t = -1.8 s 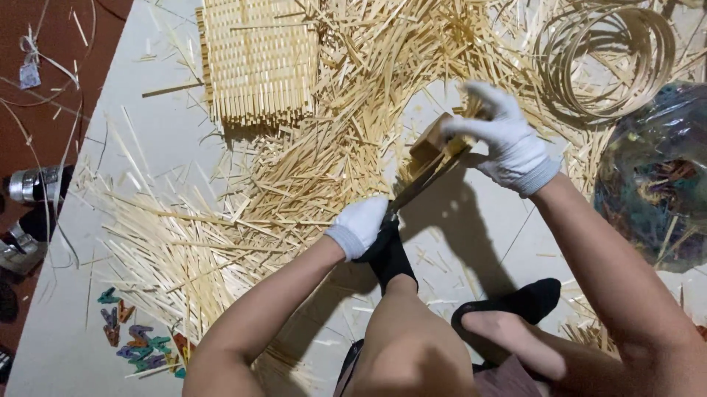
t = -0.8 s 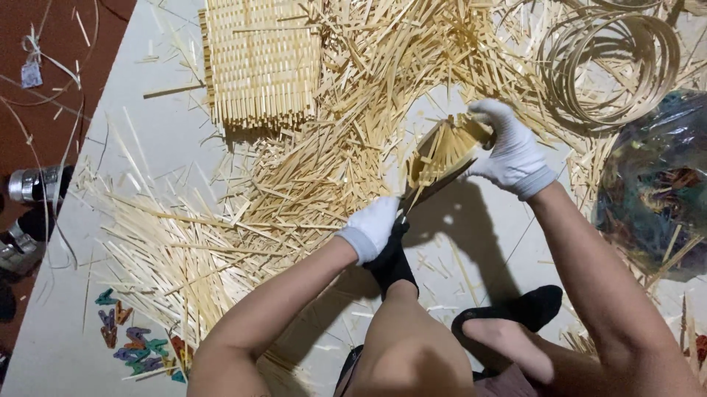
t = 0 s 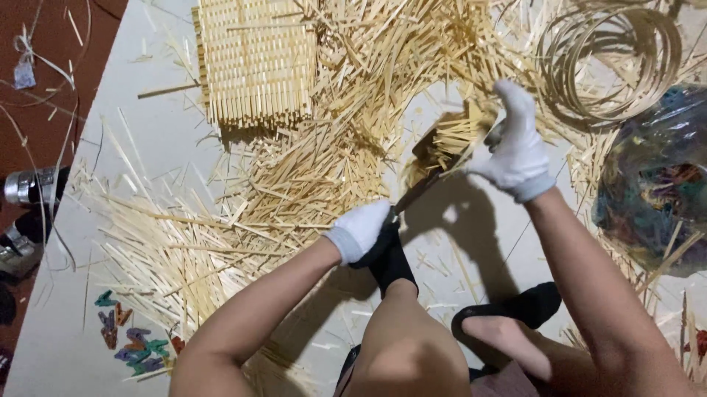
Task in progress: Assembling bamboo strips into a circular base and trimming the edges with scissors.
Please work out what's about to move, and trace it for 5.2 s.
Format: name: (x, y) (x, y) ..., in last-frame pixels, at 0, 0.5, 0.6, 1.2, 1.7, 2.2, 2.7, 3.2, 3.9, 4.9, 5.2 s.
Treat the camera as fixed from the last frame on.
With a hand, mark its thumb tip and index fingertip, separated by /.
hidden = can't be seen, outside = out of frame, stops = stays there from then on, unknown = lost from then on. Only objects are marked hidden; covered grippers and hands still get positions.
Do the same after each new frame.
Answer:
large black scissors: (402, 204) (406, 202) (404, 203) (399, 208) (403, 212) (410, 206) (405, 211) (397, 212) (410, 206) (391, 220) (400, 219)
round wooden mold with block handle: (433, 147) (434, 144) (436, 142) (439, 146) (442, 150) (435, 148) (440, 150) (435, 150) (438, 155) (445, 156) (448, 156)
round woven bamboo base: (456, 146) (450, 156) (448, 156) (456, 157) (457, 160) (459, 149) (455, 160) (461, 149) (460, 162) (458, 167) (460, 170)
left hand: (390, 227)/(384, 217) (397, 219)/(390, 204) (395, 223)/(385, 209) (384, 227)/(379, 217) (387, 228)/(386, 219) (398, 222)/(390, 210) (392, 231)/(385, 218) (386, 229)/(379, 220) (395, 224)/(397, 206) (373, 236)/(370, 224) (389, 232)/(386, 219)
right hand: (454, 169)/(493, 88) (450, 174)/(460, 120) (450, 176)/(459, 120) (452, 171)/(488, 102) (457, 181)/(468, 129) (453, 177)/(490, 89) (457, 184)/(464, 122) (452, 177)/(485, 97) (466, 174)/(478, 129) (465, 179)/(481, 135) (462, 173)/(479, 144)

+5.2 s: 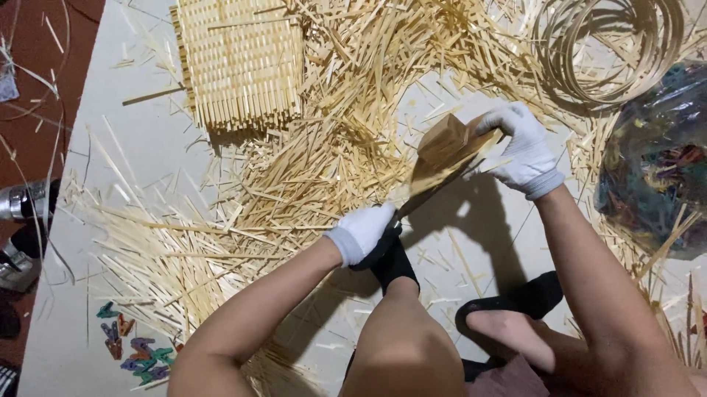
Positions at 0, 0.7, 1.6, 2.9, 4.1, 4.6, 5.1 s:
large black scissors: (400, 213) (389, 217) (364, 228) (311, 152) stops
round wooden mold with block handle: (447, 147) (445, 152) (489, 147) (451, 164) (431, 190) (450, 187) (424, 131)
round woven bamboo base: (460, 161) (463, 165) hidden hidden hidden hidden (428, 199)
left hand: (390, 227)/(387, 214) (383, 240)/(374, 232) (351, 239)/(343, 230) (420, 129)/(413, 121) (427, 142)/(416, 152) (453, 200)/(486, 191) (427, 150)/(439, 95)
right hand: (462, 165)/(478, 134) (462, 177)/(480, 135) (511, 210)/(519, 188) (489, 141)/(488, 140) (465, 159)/(457, 158) (456, 159)/(454, 158) (451, 159)/(447, 158)

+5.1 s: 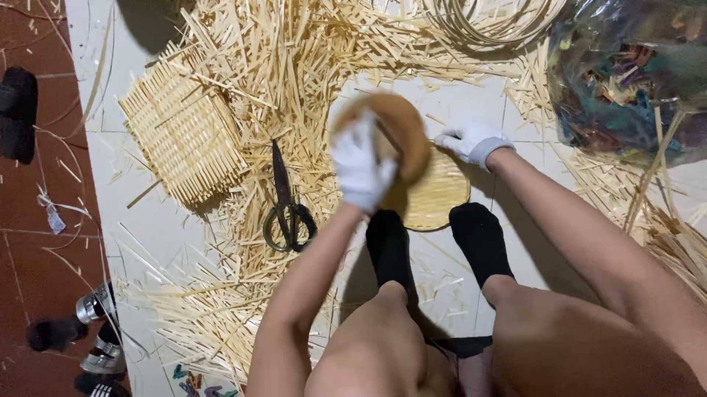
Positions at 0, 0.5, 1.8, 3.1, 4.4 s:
round wooden mold with block handle: (381, 141) (295, 98) stops
round woven bamboo base: (433, 192) (422, 192) (422, 189) (420, 192) (431, 169)
left hand: (389, 160)/(366, 112) (377, 172)/(378, 169) (397, 156)/(392, 156) (390, 160)/(387, 158) (388, 166)/(379, 159)
right hand: (438, 144)/(439, 141) (400, 150)/(400, 146) (415, 148)/(417, 141) (423, 149)/(427, 146) (651, 199)/(648, 190)

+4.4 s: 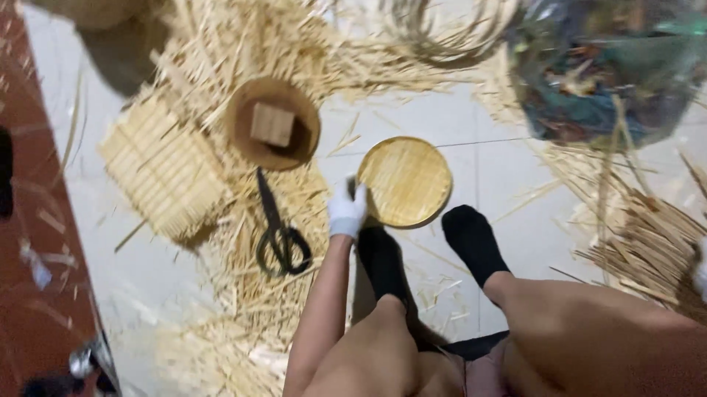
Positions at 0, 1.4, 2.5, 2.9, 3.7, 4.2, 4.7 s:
round woven bamboo base: (404, 182) (406, 212) (407, 213) stops
long thin bamboo rim strip: hidden (420, 160) (401, 172) (406, 169) (454, 197) (445, 192) (418, 177)
green clothespin: hidden hidden hidden hidden hidden (437, 155) (402, 176)
left hand: (362, 185)/(353, 178) (364, 202)/(363, 190) (380, 182)/(376, 182) (384, 183)/(386, 174) (389, 183)/(386, 179) (387, 182)/(385, 177) (385, 187)/(384, 180)
right hand: (611, 191)/(607, 183) (430, 163)/(422, 155) (415, 178)/(416, 169) (415, 176)/(418, 168) (564, 74)/(570, 55) (438, 157)/(441, 140) (411, 188)/(411, 163)

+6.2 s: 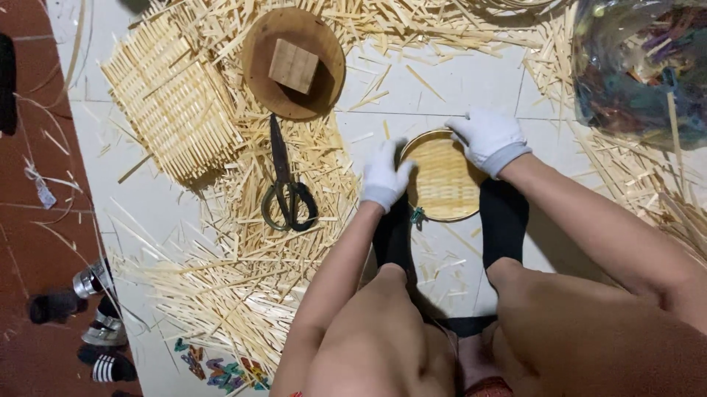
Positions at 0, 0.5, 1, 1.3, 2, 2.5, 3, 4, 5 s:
round woven bamboo base: (443, 175) (443, 176) (443, 171) (444, 177) (440, 182) (439, 172) (445, 176) (439, 184) (442, 190)
long thin bamboo rim strip: (431, 131) (433, 132) (447, 120) (442, 133) (456, 133) (430, 127) (436, 132) (428, 141) (430, 146)
left hand: (408, 163)/(399, 147) (412, 145)/(411, 138) (400, 164)/(399, 144) (398, 177)/(408, 136) (433, 139)/(441, 131) (397, 175)/(393, 136) (410, 162)/(418, 130) (404, 152)/(405, 142) (421, 153)/(413, 153)
right hand: (453, 139)/(449, 126) (456, 136)/(453, 128) (461, 118)/(473, 114) (466, 147)/(467, 131) (458, 140)/(464, 134) (455, 137)/(458, 128) (462, 139)/(458, 125) (440, 147)/(445, 141) (439, 148)/(443, 147)

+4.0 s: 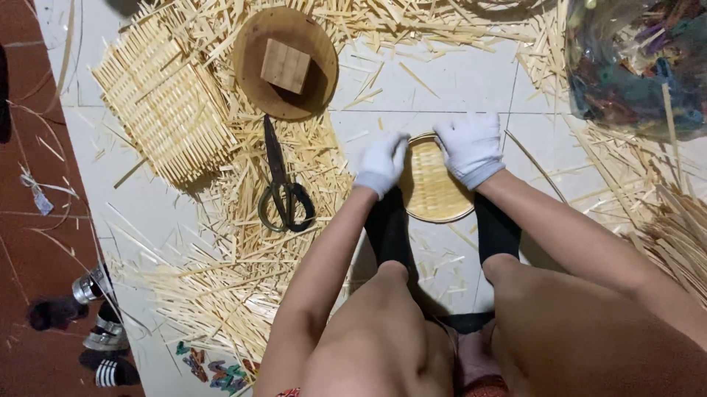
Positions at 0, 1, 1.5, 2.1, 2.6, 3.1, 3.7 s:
round woven bamboo base: (436, 179) (440, 184) (440, 181) (440, 175) outside outside hidden
green clothespin: hidden hidden (469, 143) (437, 135) outside outside hidden
left hand: (401, 147)/(401, 137) (418, 148)/(410, 148) (411, 153)/(411, 144) (391, 142)/(398, 136) (350, 155)/(362, 150) (355, 151)/(364, 146) (353, 158)/(362, 155)
right hand: (436, 141)/(441, 135) (435, 142)/(439, 141) (454, 160)/(471, 128) (441, 136)/(439, 130) outside outside outside

